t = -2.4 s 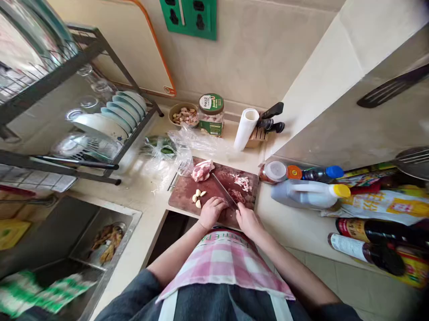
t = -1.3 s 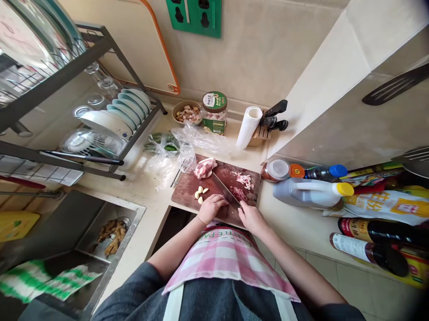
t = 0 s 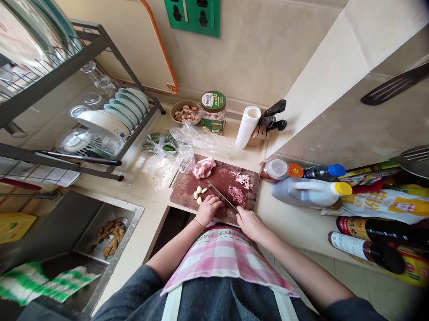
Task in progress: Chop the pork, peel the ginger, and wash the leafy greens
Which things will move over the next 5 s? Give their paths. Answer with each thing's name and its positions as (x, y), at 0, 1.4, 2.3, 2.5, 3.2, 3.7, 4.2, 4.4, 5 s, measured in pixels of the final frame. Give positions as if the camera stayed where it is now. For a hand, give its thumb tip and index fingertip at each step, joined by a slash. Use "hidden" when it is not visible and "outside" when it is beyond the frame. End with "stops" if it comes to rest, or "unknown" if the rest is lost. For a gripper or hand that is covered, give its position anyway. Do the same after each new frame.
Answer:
cleaver with black handle: (223, 197) (232, 197) (224, 188) (230, 202) (246, 197) (242, 218) (242, 215) (242, 214) (250, 228)
left hand: (220, 206)/(225, 205) (223, 202)/(226, 203) (221, 202)/(226, 202) (222, 201)/(224, 202) (226, 195)/(226, 198) (231, 199)/(233, 197) (238, 199)/(240, 205) (240, 203)/(243, 206) (237, 192)/(244, 195)
right hand: (238, 214)/(237, 215) (245, 216)/(243, 216) (234, 207)/(233, 207) (240, 220)/(238, 220) (255, 217)/(255, 223) (261, 225)/(254, 220) (258, 221)/(253, 217) (259, 218)/(254, 216) (272, 235)/(264, 229)

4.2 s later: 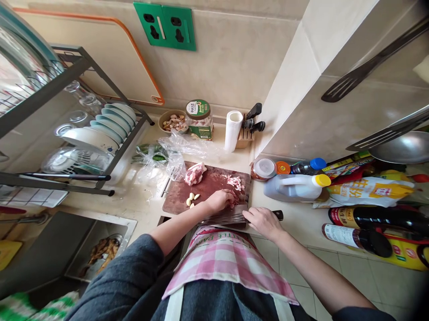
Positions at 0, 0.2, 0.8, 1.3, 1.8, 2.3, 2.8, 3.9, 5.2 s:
cleaver with black handle: (235, 217) (236, 216) (244, 229) (236, 222) (241, 225) (242, 206) (240, 196) (225, 181) (219, 179)
large chunk of raw pork: (195, 174) (195, 174) (195, 174) (195, 174) (195, 174) (194, 173) (197, 178) (207, 182) (204, 181)
pile of chopped lean pork: (234, 198) (234, 198) (232, 200) (231, 203) (227, 203) stops
left hand: (230, 201)/(232, 207) (232, 205)/(236, 208) (229, 194)/(236, 197) (225, 208)/(229, 209) (214, 198)/(217, 199) (201, 181)/(197, 170) (191, 169)/(195, 173) (213, 187)/(208, 177) (206, 182)/(204, 179)
right hand: (251, 221)/(246, 217) (252, 218)/(247, 216) (266, 233)/(258, 228) (255, 224)/(248, 220) (262, 230)/(254, 227) (247, 226)/(249, 228) (247, 215)/(249, 217) (237, 191)/(236, 192) (227, 186)/(227, 186)

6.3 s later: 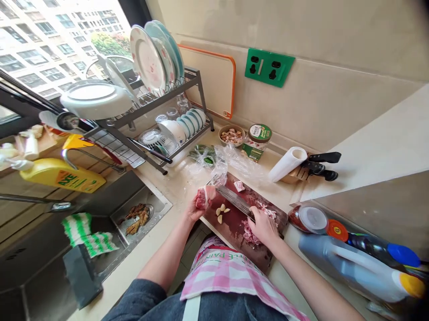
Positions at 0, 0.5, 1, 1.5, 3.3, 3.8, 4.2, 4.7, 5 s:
cleaver with black handle: (237, 202) (211, 193) (217, 192) (217, 192) (217, 192) (217, 192) hidden hidden hidden
large chunk of raw pork: (205, 197) (180, 202) (182, 200) (173, 192) outside hidden hidden hidden hidden
clear plastic bag: (244, 165) (244, 165) (238, 160) (239, 153) outside hidden hidden hidden hidden
left hand: (200, 189)/(203, 191) (174, 193)/(182, 190) (172, 192)/(180, 191) (167, 188)/(177, 182) outside/(318, 280) unknown
right hand: (248, 216)/(249, 212) (219, 206)/(219, 200) (247, 166)/(252, 165) (250, 157)/(248, 153) outside unknown

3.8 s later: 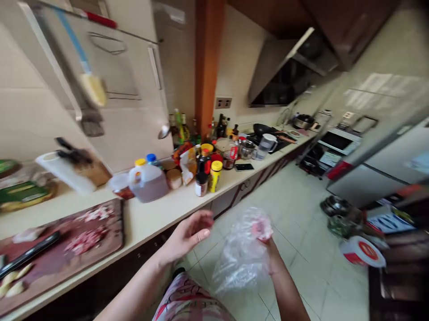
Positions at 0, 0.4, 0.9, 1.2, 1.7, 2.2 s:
large chunk of raw pork: (202, 212) (271, 211) (312, 190) (329, 188) (338, 165) (339, 155)
clear plastic bag: (198, 231) (273, 221) (316, 190) (333, 185) (344, 164) (344, 153)
left hand: (214, 242)/(222, 223) (274, 208)/(274, 212) (323, 184)/(317, 188) (340, 187)/(332, 188) (343, 166)/(339, 165) (343, 155)/(340, 156)

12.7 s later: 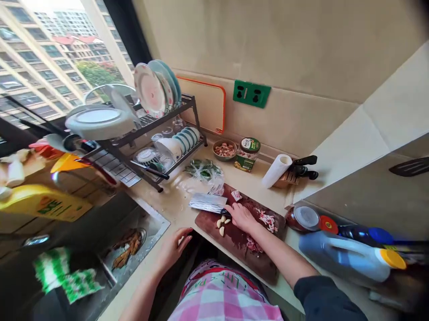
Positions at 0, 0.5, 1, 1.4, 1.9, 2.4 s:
cleaver with black handle: (213, 205) (264, 238) (252, 229) (244, 222) (236, 219) (233, 218)
small piece of fatty pork: (237, 195) (237, 193) (229, 199) stops
left hand: (191, 236)/(193, 232) (232, 196)/(240, 193) (231, 202)/(231, 199) stops
right hand: (236, 218)/(227, 208) (259, 262)/(264, 258) unknown

